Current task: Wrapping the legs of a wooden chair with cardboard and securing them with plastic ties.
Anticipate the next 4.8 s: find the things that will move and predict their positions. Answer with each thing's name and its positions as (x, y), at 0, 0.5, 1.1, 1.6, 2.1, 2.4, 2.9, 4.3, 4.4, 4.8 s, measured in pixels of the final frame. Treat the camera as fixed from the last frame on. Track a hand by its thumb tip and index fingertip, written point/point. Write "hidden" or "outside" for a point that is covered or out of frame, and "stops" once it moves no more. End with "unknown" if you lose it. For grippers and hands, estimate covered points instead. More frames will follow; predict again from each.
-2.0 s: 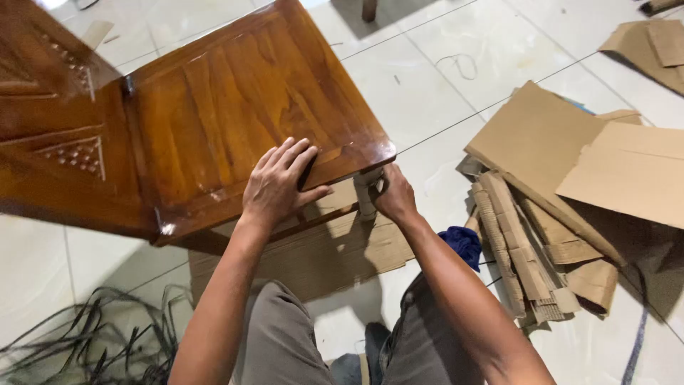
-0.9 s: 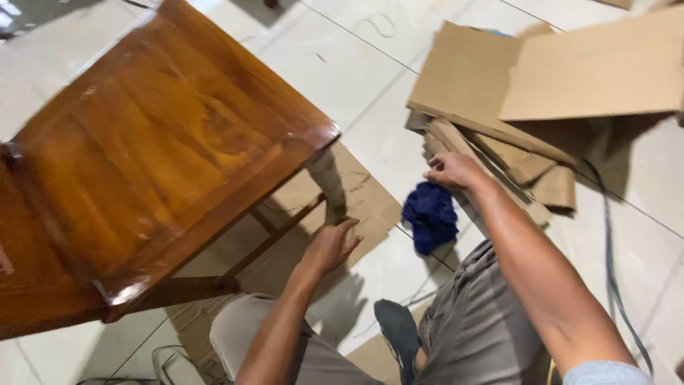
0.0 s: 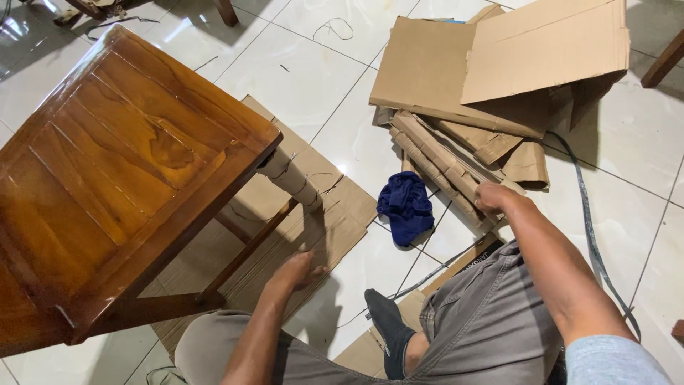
plain pale cardboard sleeve: hidden hidden (449, 166) (440, 148) (446, 146) (416, 165) (394, 192) (302, 274) (295, 263) (273, 244)
cardboard strip with green print: hidden hidden hidden hidden hidden hidden (406, 178) (401, 165) stops
left hand: (320, 272)/(312, 262) (321, 267)/(313, 258) (325, 267)/(315, 255) (327, 266)/(317, 253) (323, 266)/(317, 254) (324, 262)/(316, 251) (323, 261)/(317, 248) (273, 242)/(249, 226) (252, 234)/(235, 235) (236, 259)/(207, 243)
right hand: (477, 206)/(477, 202) (454, 220)/(451, 221) (463, 212)/(462, 207) (469, 170)/(471, 171) (488, 164)/(491, 169) (472, 175)/(463, 187) (425, 205)/(458, 201) (351, 324)/(334, 314) (349, 301)/(340, 295) (325, 219)/(329, 214)

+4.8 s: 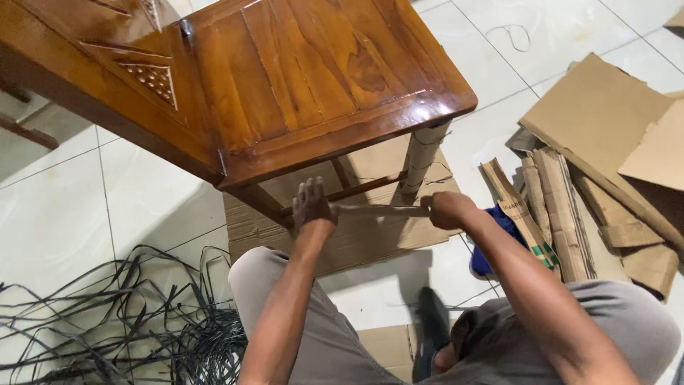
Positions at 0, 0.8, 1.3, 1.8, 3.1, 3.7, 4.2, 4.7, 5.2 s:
varnished wooden chair: (294, 86) (294, 86) (294, 86) (294, 86) (294, 86) (294, 86) (294, 86) (291, 78) (253, 84)
plain pale cardboard sleeve: (369, 211) (351, 196) (348, 195) (344, 187) (343, 186) (334, 197) stops
left hand: (336, 206)/(319, 179) (325, 217)/(327, 196) (325, 216)/(326, 191) (322, 217)/(323, 190) (337, 209)/(323, 184) (344, 242)/(340, 231) (260, 213)/(223, 209) (256, 186)/(254, 179) (241, 206)/(236, 212)
right hand: (432, 216)/(433, 214) (394, 188)/(391, 179) (392, 189)/(386, 176) (383, 185)/(374, 177) (383, 193)/(373, 174) (359, 238)/(358, 234) (429, 161)/(436, 151) (443, 157)/(448, 131) (410, 120)/(416, 99)

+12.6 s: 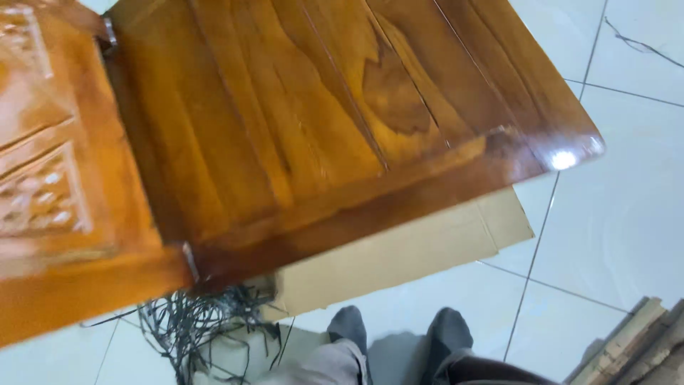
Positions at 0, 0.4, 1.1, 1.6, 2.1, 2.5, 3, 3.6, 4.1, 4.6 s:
plain pale cardboard sleeve: hidden (324, 348) (324, 348) (324, 348) (324, 348) (324, 348) (324, 348) (324, 348) (324, 348) (337, 279)
black plastic tie: hidden hidden hidden (210, 360) outside outside (263, 368) (235, 366) (334, 335) (415, 292)
black plastic tie: hidden hidden hidden hidden hidden (269, 368) (350, 323) (404, 333) stops
left hand: (251, 343)/(253, 336) (240, 360)/(241, 353) (256, 367)/(248, 349) (213, 363)/(216, 353) outside outside (149, 351)/(144, 340) (229, 355)/(222, 350) (290, 306)/(295, 297) (350, 271)/(352, 262)

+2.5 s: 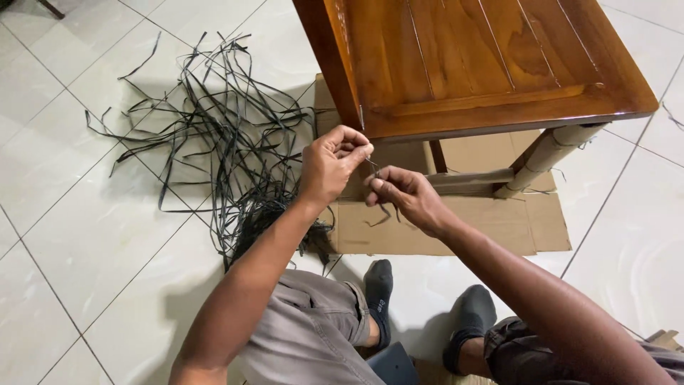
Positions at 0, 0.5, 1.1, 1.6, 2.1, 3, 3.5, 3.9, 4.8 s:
plain pale cardboard sleeve: (454, 180) (454, 180) (454, 180) (454, 180) (434, 180) (428, 191) (427, 198) (436, 197) (442, 187)
black plastic tie: (375, 176) (392, 199) (395, 173) (441, 195) (469, 231) (472, 229) (466, 215) (465, 219) (475, 190)
black plastic tie: (382, 215) (414, 238) (437, 285) stops
left hand: (371, 150)/(367, 143) (345, 149)/(342, 144) (393, 166)/(394, 158) (420, 166)/(425, 161) (438, 185)/(437, 183) (452, 193)/(437, 190) (449, 202)/(437, 198) (418, 207)/(404, 187) (402, 205)/(389, 205)
right hand: (376, 183)/(370, 187) (408, 222)/(408, 227) (416, 200)/(412, 198) (440, 177)/(439, 183) (472, 218)/(469, 225) (471, 216)/(468, 217) (468, 199)/(463, 204) (468, 203)/(463, 209) (476, 179)/(470, 185)

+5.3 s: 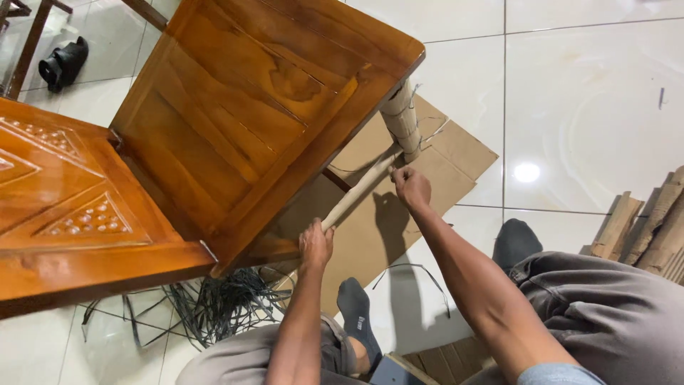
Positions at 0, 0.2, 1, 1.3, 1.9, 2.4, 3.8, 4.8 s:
plain pale cardboard sleeve: (358, 192) (356, 192) (361, 193) (360, 198) (352, 221) (344, 232) (352, 214) (350, 217)
black plastic tie: (398, 180) (405, 188) (414, 174) (413, 170) (416, 177) (417, 177) (408, 154) (406, 162)
left hand: (332, 229)/(322, 225) (335, 230)/(318, 212) (396, 158)/(397, 156) (399, 156)/(398, 157) (398, 162)/(394, 156) (396, 158)/(391, 158) (395, 165)/(397, 152) (388, 167)/(388, 158)
right hand: (394, 174)/(395, 183) (406, 182)/(405, 189) (413, 171)/(409, 179) (410, 165)/(408, 168) (407, 151)/(407, 155) (403, 150)/(407, 158) (398, 137)/(398, 148) (405, 166)/(406, 150)

